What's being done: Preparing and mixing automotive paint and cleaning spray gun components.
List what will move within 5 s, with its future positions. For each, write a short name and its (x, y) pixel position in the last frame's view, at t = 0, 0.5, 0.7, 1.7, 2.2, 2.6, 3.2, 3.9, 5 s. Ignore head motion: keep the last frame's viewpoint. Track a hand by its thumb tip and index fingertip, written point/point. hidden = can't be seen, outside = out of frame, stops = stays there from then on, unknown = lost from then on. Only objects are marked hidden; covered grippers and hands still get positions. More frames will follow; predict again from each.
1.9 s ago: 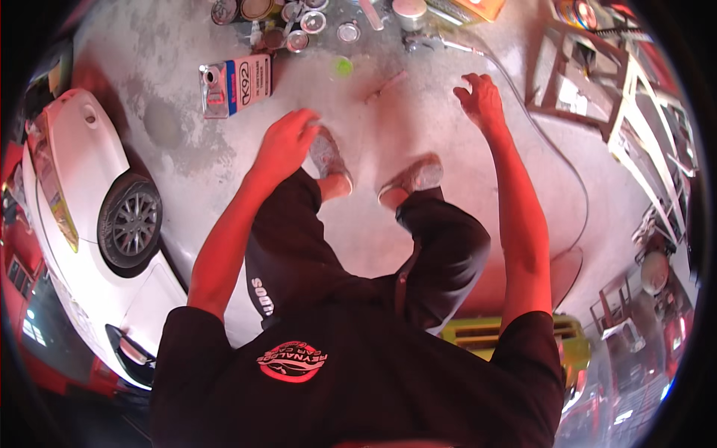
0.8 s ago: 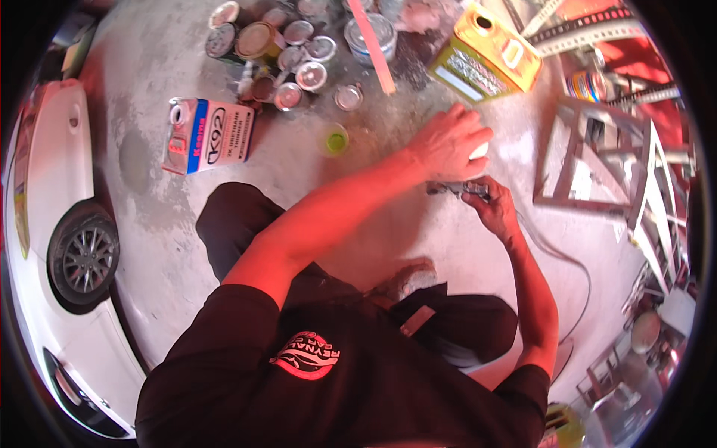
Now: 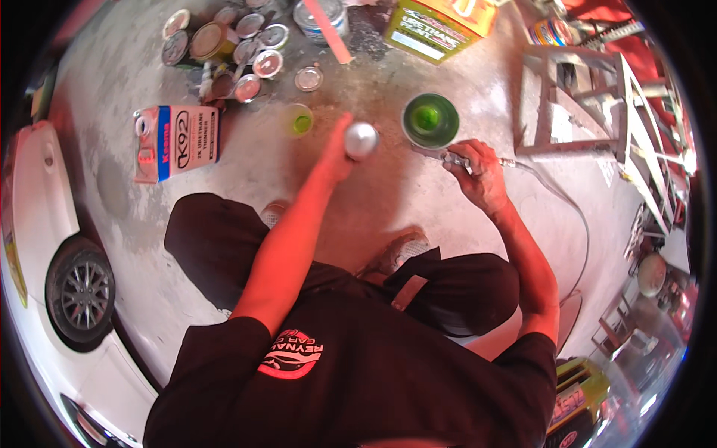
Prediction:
metal spray gun with paint cup and air hose: (443, 143) (410, 145) (400, 126) (438, 126) (442, 133) (440, 136) (426, 136) (419, 141) (418, 133)
round metal spray gun cup lid: (361, 140) (389, 184) stops
clear plastic cup of green paint: (299, 119) (299, 119) (299, 119) (385, 123) (399, 135) (397, 137) (363, 109) (353, 99) (349, 97)
left hand: (343, 113)/(372, 126) (381, 175)/(372, 166) (320, 147)/(292, 122) (387, 140)/(382, 100) (395, 149)/(397, 114) (394, 149)/(399, 116) (373, 126)/(354, 90) (361, 116)/(342, 79) (177, 150)/(136, 136)
right hand: (447, 165)/(450, 150) (437, 173)/(440, 161) (425, 157)/(429, 142) (459, 160)/(459, 158) (463, 172)/(464, 172) (461, 172)/(462, 174) (445, 170)/(444, 154) (435, 174)/(434, 155) (424, 176)/(426, 152)

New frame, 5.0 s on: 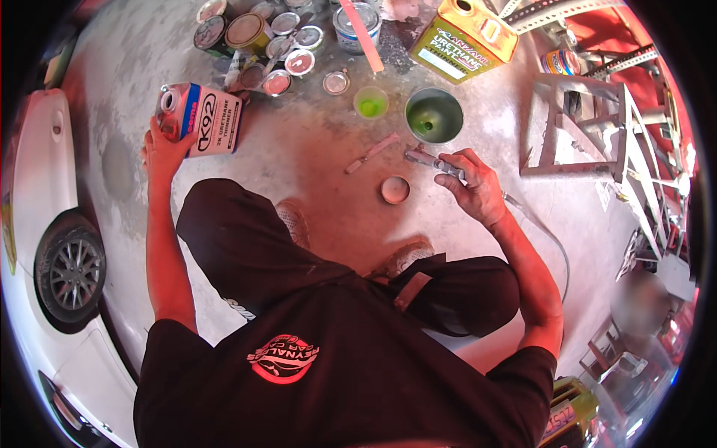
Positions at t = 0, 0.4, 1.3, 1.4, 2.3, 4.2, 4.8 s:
metal spray gun with paint cup and air hose: (437, 140) (432, 129) (407, 103) (408, 102) (404, 116) (376, 146) (396, 159)
K92 thinner can with blue stripe: (203, 121) (202, 119) (202, 119) (203, 119) (202, 131) (299, 177) (288, 158)
left hand: (193, 135)/(152, 116) (194, 128)/(158, 110) (201, 124)/(161, 99) (201, 122)/(160, 100) (192, 147)/(166, 108) (286, 196)/(311, 150) (259, 190)/(285, 134)
right hand: (438, 181)/(442, 159) (444, 161)/(452, 148) (414, 126)/(420, 130) (415, 125)/(422, 130) (425, 155)/(430, 143) (413, 178)/(406, 170) (424, 192)/(420, 173)

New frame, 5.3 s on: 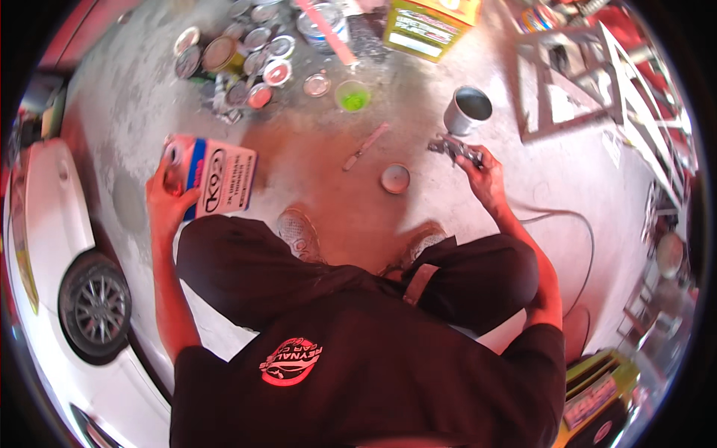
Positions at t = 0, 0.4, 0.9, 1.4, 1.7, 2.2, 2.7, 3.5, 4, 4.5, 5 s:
metal spray gun with paint cup and air hose: (462, 132) (465, 139) (453, 151) (490, 143) (510, 156) (504, 153) (510, 156) (516, 160) (512, 151) (501, 155) (500, 150)
left hand: (195, 194)/(176, 158) (188, 185)/(159, 172) (173, 176)/(143, 163) (397, 187)/(400, 172) (479, 191)/(479, 193) (469, 203)/(474, 210) (472, 200)/(477, 210) (477, 205)/(479, 205) (470, 218)/(475, 214) (464, 210)/(468, 206) (459, 203)/(463, 200)
right hand: (458, 159)/(465, 152) (453, 160)/(462, 157) (434, 178)/(443, 154) (465, 158)/(477, 140) (490, 163)/(485, 167) (487, 158)/(482, 159) (489, 159)/(485, 163) (492, 159)/(502, 153) (486, 159)/(498, 149) (475, 161)/(484, 162) (473, 162)/(484, 155)

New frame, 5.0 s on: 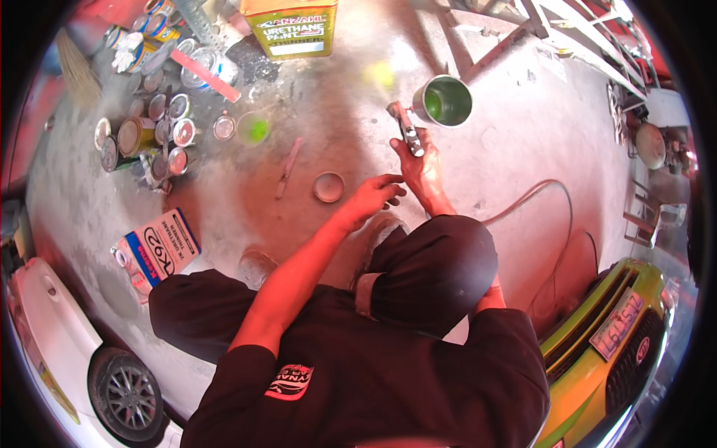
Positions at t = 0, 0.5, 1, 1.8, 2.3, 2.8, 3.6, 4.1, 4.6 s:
metal spray gun with paint cup and air hose: (421, 119) (430, 119) (456, 114) (448, 110) (436, 124) (445, 146) (429, 134) (455, 129) (458, 127)
right hand: (396, 142)/(408, 130) (402, 139)/(414, 139) (422, 130)/(436, 130) (421, 129)/(431, 123) (414, 142)/(423, 138) (425, 166)/(431, 166) (411, 160)/(422, 151) (428, 148)/(440, 148) (428, 145)/(438, 137)

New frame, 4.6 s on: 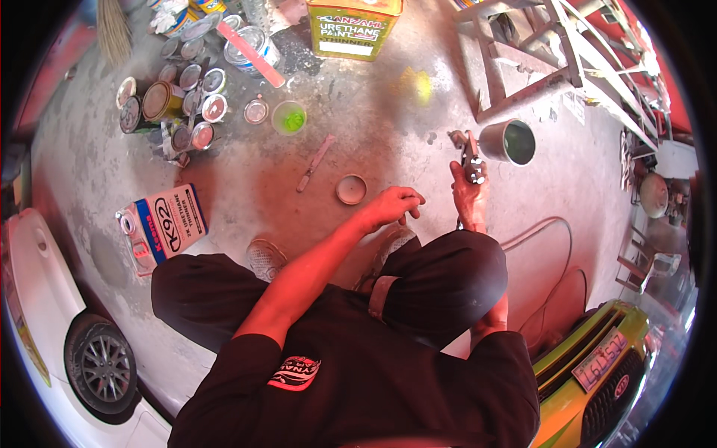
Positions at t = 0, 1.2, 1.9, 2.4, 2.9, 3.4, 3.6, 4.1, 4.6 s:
metal spray gun with paint cup and air hose: (482, 152) (463, 150) (453, 144) (445, 148) (434, 150) (428, 137) (430, 136) (436, 127) (440, 121)
clear plastic cup of green paint: (290, 118) (290, 118) (290, 118) (291, 117) (296, 117) (365, 131) (372, 134) (385, 139) (392, 141)
left hand: (417, 202)/(423, 205) (433, 212)/(437, 208) (326, 123)/(305, 106) (304, 133)/(266, 102) (311, 127)/(280, 102) (368, 144)/(354, 110) (375, 148)/(363, 116) (386, 152)/(376, 119) (395, 154)/(381, 120)
right hand: (452, 165)/(461, 158) (439, 167)/(437, 173) (435, 168)/(446, 157) (429, 174)/(442, 153) (431, 182)/(436, 158) (436, 169)/(439, 148) (446, 168)/(443, 145) (462, 147)/(466, 129) (474, 136)/(471, 109)

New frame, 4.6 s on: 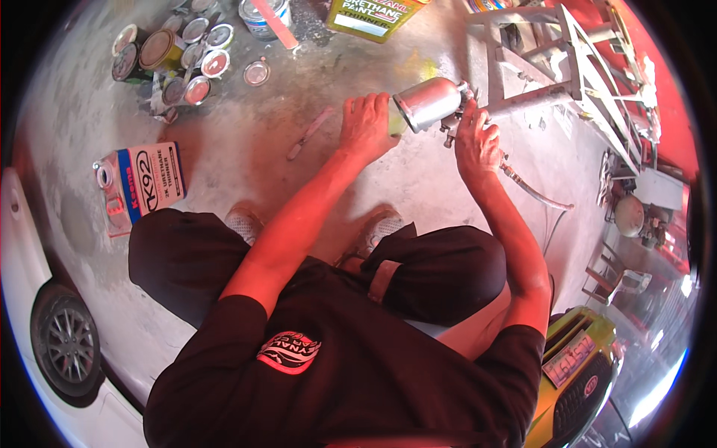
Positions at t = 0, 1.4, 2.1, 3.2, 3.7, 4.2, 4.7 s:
metal spray gun with paint cup and air hose: (443, 109) (488, 133) (496, 140) (458, 134) (442, 131) (404, 133) (406, 138)
clear plastic cup of green paint: (395, 119) (304, 79) stops
left hand: (394, 133)/(387, 98) (315, 96)/(292, 63) (320, 96)/(290, 59) (315, 98)/(287, 60) (325, 98)/(287, 70) (357, 105)/(350, 82) (393, 137)/(396, 116)
right hand: (473, 128)/(475, 102) (459, 139)/(464, 140) (465, 139)/(471, 141) (433, 147)/(446, 138) (421, 149)/(427, 145) (393, 153)/(390, 151) (390, 163)/(393, 157)

